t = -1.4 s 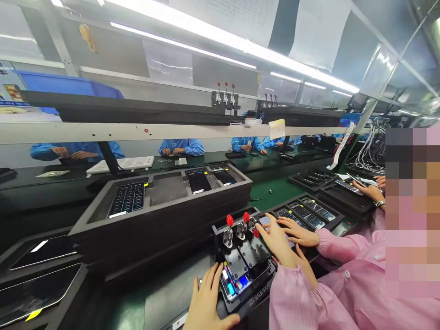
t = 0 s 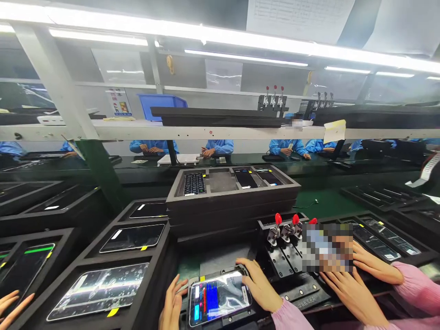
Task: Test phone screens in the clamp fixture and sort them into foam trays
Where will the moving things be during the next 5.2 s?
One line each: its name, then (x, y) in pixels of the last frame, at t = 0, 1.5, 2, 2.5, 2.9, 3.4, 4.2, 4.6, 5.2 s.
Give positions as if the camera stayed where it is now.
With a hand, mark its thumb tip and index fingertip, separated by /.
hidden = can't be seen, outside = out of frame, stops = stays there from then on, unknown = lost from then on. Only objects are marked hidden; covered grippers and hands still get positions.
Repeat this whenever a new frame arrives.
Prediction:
smartphone with yellow tab: (219, 297) (225, 178) stops
smartphone with yellow tab: (244, 178) hidden hidden (238, 171) (217, 294) (222, 297) (254, 285) (255, 288) (253, 285)
black sliding phone holder: (223, 318) (223, 318) (223, 318) (223, 318) (223, 318) (223, 318) (286, 312) (295, 313) (283, 297)
red-tipped clamp lever: (278, 219) (278, 219) (278, 219) (278, 219) (278, 219) (278, 219) (278, 218) (277, 219) (275, 246)
right hand: (245, 279)/(235, 265) (211, 165)/(227, 155) (230, 179)/(240, 166) (239, 176)/(248, 160) (234, 315)/(215, 264) (246, 315)/(221, 273) (285, 229)/(283, 220) (278, 228)/(278, 210) (286, 260)/(284, 244)

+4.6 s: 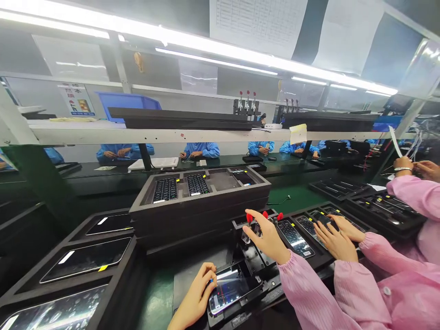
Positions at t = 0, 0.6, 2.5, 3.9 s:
black sliding phone holder: (236, 309) (235, 294) (246, 247) (235, 294)
red-tipped clamp lever: (250, 218) (250, 244) stops
left hand: (217, 280)/(218, 289) (213, 279)/(215, 265) (212, 290)/(213, 265) (215, 294)/(215, 267)
right hand: (248, 227)/(247, 210) (257, 257)/(254, 242) (244, 165)/(239, 168) (247, 245)/(250, 238)

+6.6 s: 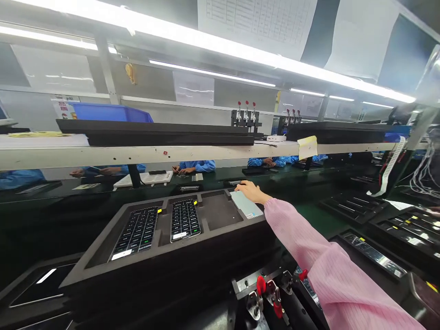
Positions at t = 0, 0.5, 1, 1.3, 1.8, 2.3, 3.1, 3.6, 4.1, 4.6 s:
red-tipped clamp lever: (278, 311) (278, 311) (278, 311) (284, 317) (283, 313) (289, 286) stops
red-tipped clamp lever: (303, 274) (303, 274) (303, 274) (303, 274) (303, 274) (305, 271) (296, 294) (299, 298) (299, 300) (301, 302)
right hand: (239, 185)/(235, 191) (239, 186)/(235, 190) (307, 269)/(290, 256) (281, 310)/(290, 316) (276, 307)/(285, 314) (308, 283)/(304, 270) (303, 307)/(298, 297) (297, 303)/(296, 303) (295, 302)/(294, 302) (294, 301)/(294, 304)

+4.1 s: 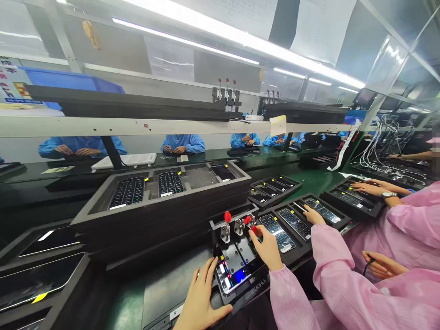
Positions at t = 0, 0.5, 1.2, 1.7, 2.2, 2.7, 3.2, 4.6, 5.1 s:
smartphone with yellow tab: (237, 275) (237, 276) (236, 276) (236, 276) (168, 318) (161, 323) (161, 325) (192, 178) (196, 178)
black sliding phone holder: (243, 289) (242, 289) (242, 289) (242, 289) outside outside stops
red-tipped clamp lever: (255, 230) (255, 230) (255, 230) (263, 221) stops
right hand: (252, 231)/(253, 233) (251, 231)/(252, 234) (252, 231)/(253, 234) (282, 236)/(274, 239) (193, 320)/(189, 293) (199, 290)/(189, 276) (199, 295)/(183, 274) (186, 178)/(199, 162) (213, 179)/(224, 163)

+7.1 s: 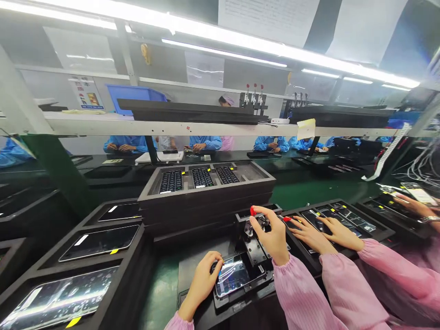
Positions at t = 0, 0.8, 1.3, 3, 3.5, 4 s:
red-tipped clamp lever: (253, 211) (260, 220) (260, 228) hidden hidden (253, 240)
left hand: (223, 260)/(224, 266) (211, 268)/(212, 275) (216, 259)/(219, 264) (216, 279)/(215, 256) stops
right hand: (254, 218)/(255, 211) (258, 225)/(259, 213) (270, 240)/(269, 224) unknown

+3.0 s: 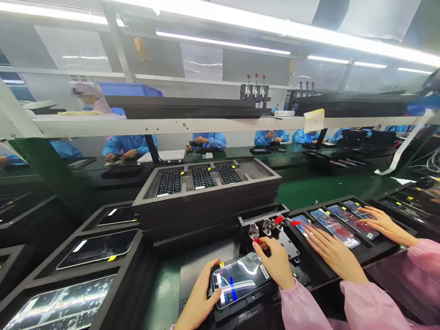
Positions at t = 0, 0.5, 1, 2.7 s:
left hand: (219, 286)/(217, 261) (218, 288)/(217, 261) (219, 289)/(218, 261) (218, 319)/(217, 267)

